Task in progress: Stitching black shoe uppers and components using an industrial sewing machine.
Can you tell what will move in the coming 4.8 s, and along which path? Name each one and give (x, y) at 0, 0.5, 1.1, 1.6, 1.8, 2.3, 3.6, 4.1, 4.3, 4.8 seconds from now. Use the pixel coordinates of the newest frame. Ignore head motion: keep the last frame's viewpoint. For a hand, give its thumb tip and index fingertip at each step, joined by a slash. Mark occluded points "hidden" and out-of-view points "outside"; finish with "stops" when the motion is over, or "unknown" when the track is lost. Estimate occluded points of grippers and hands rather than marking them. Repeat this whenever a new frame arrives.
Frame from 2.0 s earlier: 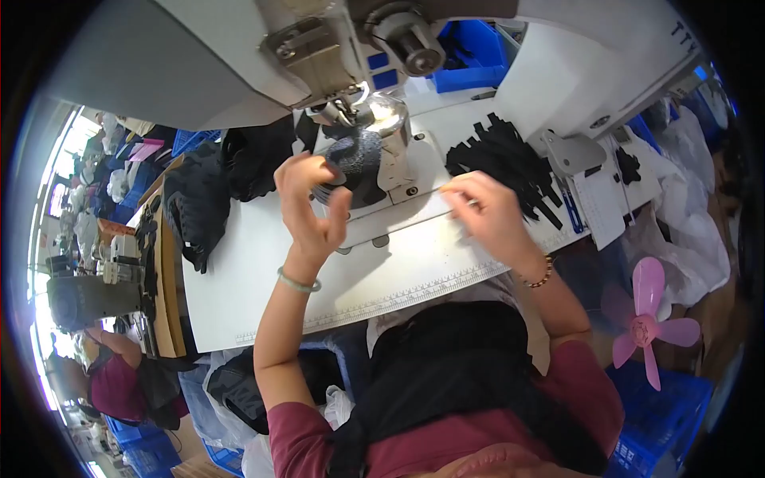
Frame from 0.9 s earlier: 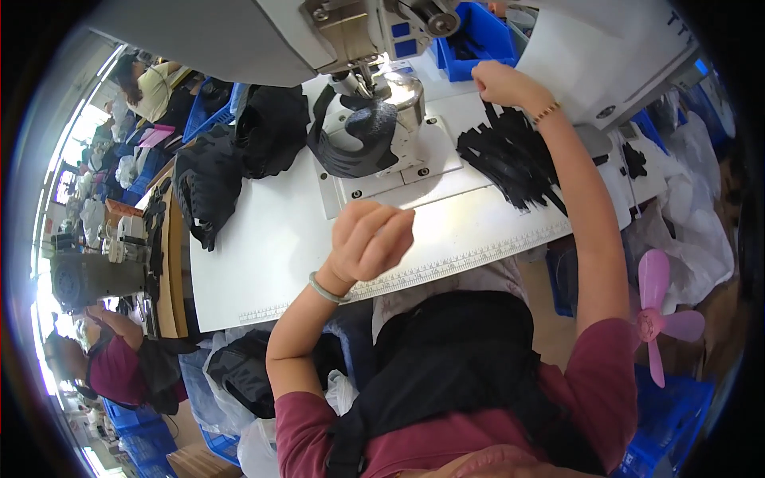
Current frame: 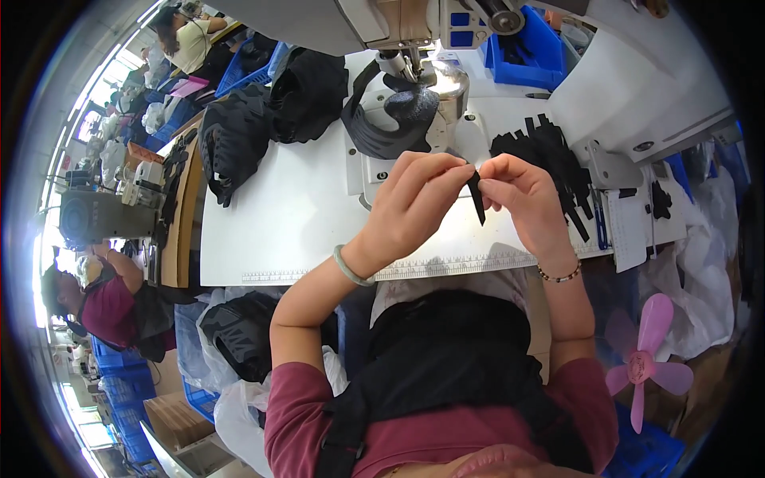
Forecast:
black shoe upper: (392, 117) (392, 117) (392, 117) (392, 117) (392, 117) (415, 124) (417, 131) (415, 131) (415, 131) (406, 139)
short black webbing strip: (476, 194) (461, 181) (449, 167) (454, 189) (457, 190) (392, 107) (416, 105) stops
left hand: (452, 181)/(464, 164) (456, 178)/(460, 164) (441, 162)/(443, 157) (437, 192)/(434, 191) (442, 191)/(438, 192) (380, 103)/(385, 106) (402, 94)/(405, 106) (403, 95)/(402, 108) (406, 100)/(406, 106) (400, 93)/(404, 95)
right hand: (485, 185)/(479, 179) (466, 178)/(475, 167) (447, 187)/(451, 158) (459, 197)/(451, 177) (464, 201)/(460, 179) (441, 129)/(453, 132) (431, 131)/(430, 102) (431, 135)/(429, 103) stops

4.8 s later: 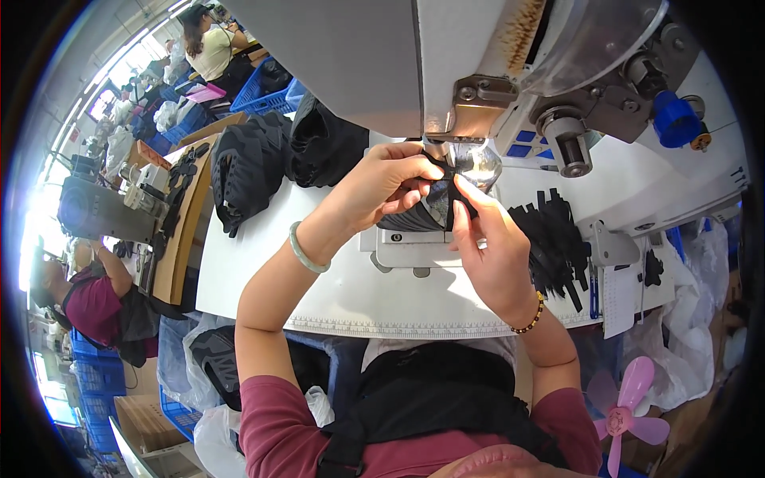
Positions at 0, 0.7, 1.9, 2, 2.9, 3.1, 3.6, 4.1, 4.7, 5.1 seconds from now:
black shoe upper: (428, 208) (417, 211) (360, 238) (360, 242) (344, 260) (262, 226) (254, 168) (247, 167) stops
short black webbing strip: (451, 185) (449, 172) (388, 259) (382, 267) hidden hidden hidden hidden hidden hidden
black shoe upper: hidden hidden hidden hidden hidden hidden (314, 130) (327, 120) (318, 124) (321, 111)
left hand: (433, 165)/(437, 168) (445, 142)/(438, 157) (353, 226)/(357, 191) (354, 229)/(356, 194) (301, 250)/(316, 240) (222, 240)/(227, 227) (217, 168)/(215, 169) (370, 120)/(335, 103) (349, 109)/(340, 102) (345, 105)/(340, 114)
right hand: (455, 218)/(459, 184) (466, 194)/(489, 200) (397, 254)/(388, 239) (404, 273)/(391, 271) (364, 343)/(345, 341) (357, 330)/(338, 299) (367, 305)/(355, 289) (371, 303)/(360, 290) (375, 299)/(364, 291) (377, 289)/(367, 281)

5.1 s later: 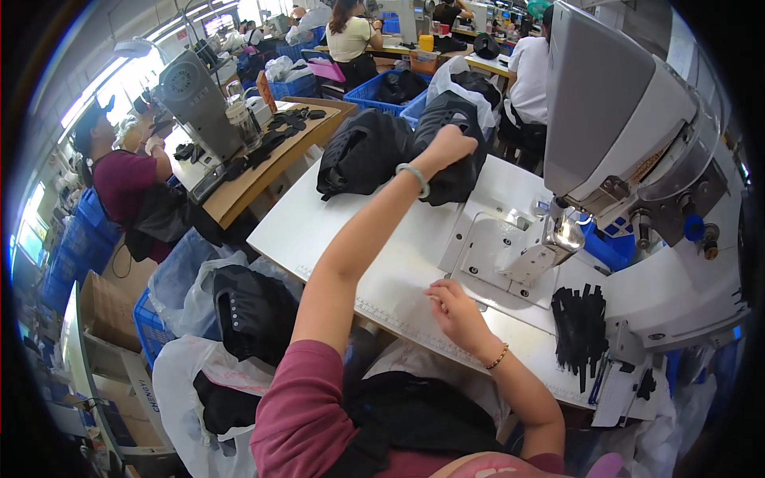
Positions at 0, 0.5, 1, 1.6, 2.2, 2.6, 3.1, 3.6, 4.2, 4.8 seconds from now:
black shoe upper: (449, 141) (378, 189) (466, 234) (522, 246) (518, 251) (512, 250) (505, 234) stops
short black webbing strip: hidden hidden hidden hidden hidden hidden hidden (571, 293) (579, 314) (536, 310)
left hand: (471, 146)/(462, 151) (383, 212)/(412, 209) (479, 242)/(452, 252) (537, 205)/(531, 219) (539, 210)/(539, 218) (533, 200)/(532, 211) (511, 260)/(510, 255) (504, 295)/(510, 296) (545, 299)/(568, 285) (528, 306)/(542, 292)
right hand: (434, 306)/(430, 295) (438, 267)/(454, 229) (490, 280)/(483, 284) (545, 256)/(541, 257) (541, 261)/(539, 262) (538, 264)/(535, 261) (595, 312)/(598, 310) (573, 291)/(577, 287) (592, 311)/(596, 304) (541, 310)/(544, 302)

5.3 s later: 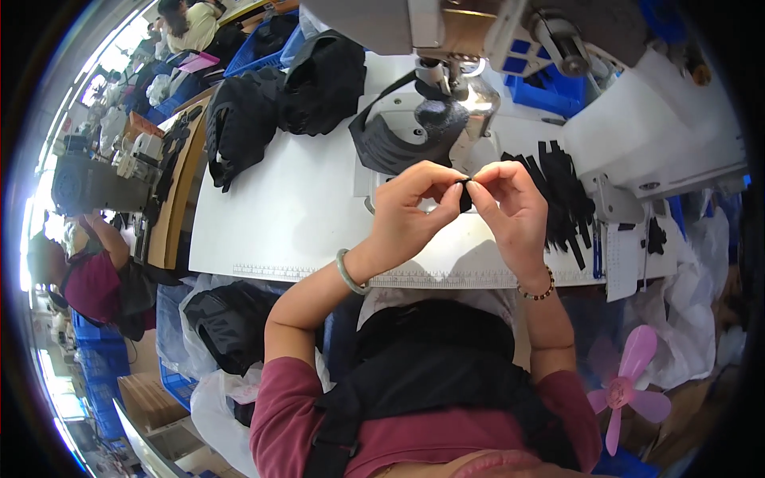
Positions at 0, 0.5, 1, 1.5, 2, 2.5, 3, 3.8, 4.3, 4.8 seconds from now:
black shoe upper: (409, 131) (409, 131) (409, 131) (409, 131) (409, 131) (409, 131) (410, 157) (417, 155) stops
short black webbing strip: (465, 195) (462, 192) (458, 181) (461, 181) (465, 196) (450, 178) (422, 111) (449, 124) stops
left hand: (458, 193)/(461, 183) (453, 193)/(452, 185) (451, 179)/(447, 173) (456, 179)/(451, 178) (449, 190)/(446, 192) (437, 178)/(435, 181) (419, 104)/(423, 109) (437, 102)/(437, 115) (437, 110)/(430, 122) (438, 109)/(432, 116)
right hand: (474, 191)/(479, 182) (465, 193)/(466, 186) (463, 169)/(462, 172) (466, 185)/(467, 171) (461, 205)/(456, 178) (461, 192)/(470, 168) (461, 129)/(479, 145) (450, 150)/(464, 120) (450, 155)/(458, 121) (447, 160)/(458, 124)

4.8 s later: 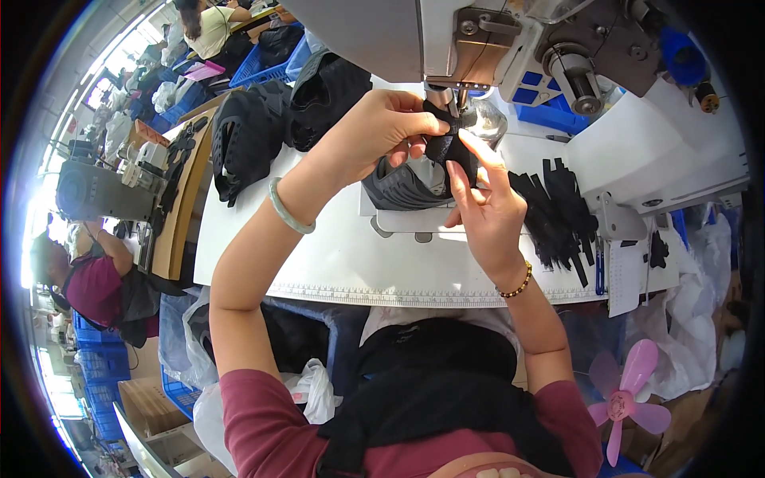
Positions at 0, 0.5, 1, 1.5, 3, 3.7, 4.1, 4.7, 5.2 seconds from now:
black shoe upper: (421, 173) (419, 167) (397, 192) (359, 223) (281, 263) (219, 199) (236, 147) (192, 167) (192, 167)
short black webbing strip: (452, 141) (452, 132) (461, 122) hidden (374, 207) hidden hidden hidden hidden
black shoe upper: hidden hidden hidden hidden (321, 97) (321, 97) (321, 97) (335, 88) (333, 69)
left hand: (443, 123)/(437, 130) (438, 112)/(444, 117) (450, 105)/(448, 122) (419, 138)/(416, 140) (343, 227)/(316, 193) (194, 191)/(202, 186) (209, 142)/(214, 139) (356, 79)/(335, 69) (332, 74)/(324, 77)
right hand: (451, 174)/(462, 138) (451, 163)/(465, 129) (469, 154)/(492, 154) (431, 195)/(452, 190) (370, 235)/(376, 208) (253, 273)/(255, 267) (251, 230)/(244, 217) (381, 250)/(369, 242) (380, 231)/(370, 217)

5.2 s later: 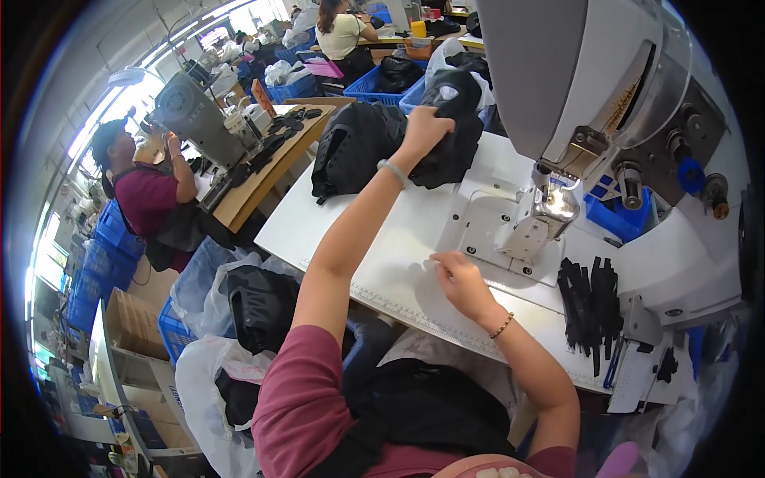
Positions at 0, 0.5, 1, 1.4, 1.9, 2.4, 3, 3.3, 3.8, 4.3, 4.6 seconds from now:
black shoe upper: (452, 122) (366, 194) (371, 185) (301, 236) (464, 235) (510, 226) (525, 226) (519, 227) (516, 225) (516, 226) (526, 228)
left hand: (452, 126)/(443, 125) (399, 219)/(394, 204) (381, 200)/(384, 193) (293, 247)/(310, 229) (425, 207)/(444, 216) (524, 174)/(518, 186) (535, 180)/(531, 195) (535, 181)/(531, 194) (519, 171)/(513, 187) (530, 191)/(527, 204) (524, 209)/(512, 209)
right hand: (444, 272)/(440, 257) (439, 241)/(436, 192) (442, 183)/(451, 181) (463, 140)/(466, 147) (462, 267)/(463, 271) (535, 231)/(534, 234) (543, 231)/(543, 238) (538, 234)/(539, 241) (538, 269)/(537, 263) (581, 275)/(583, 273) (581, 276)/(584, 274)

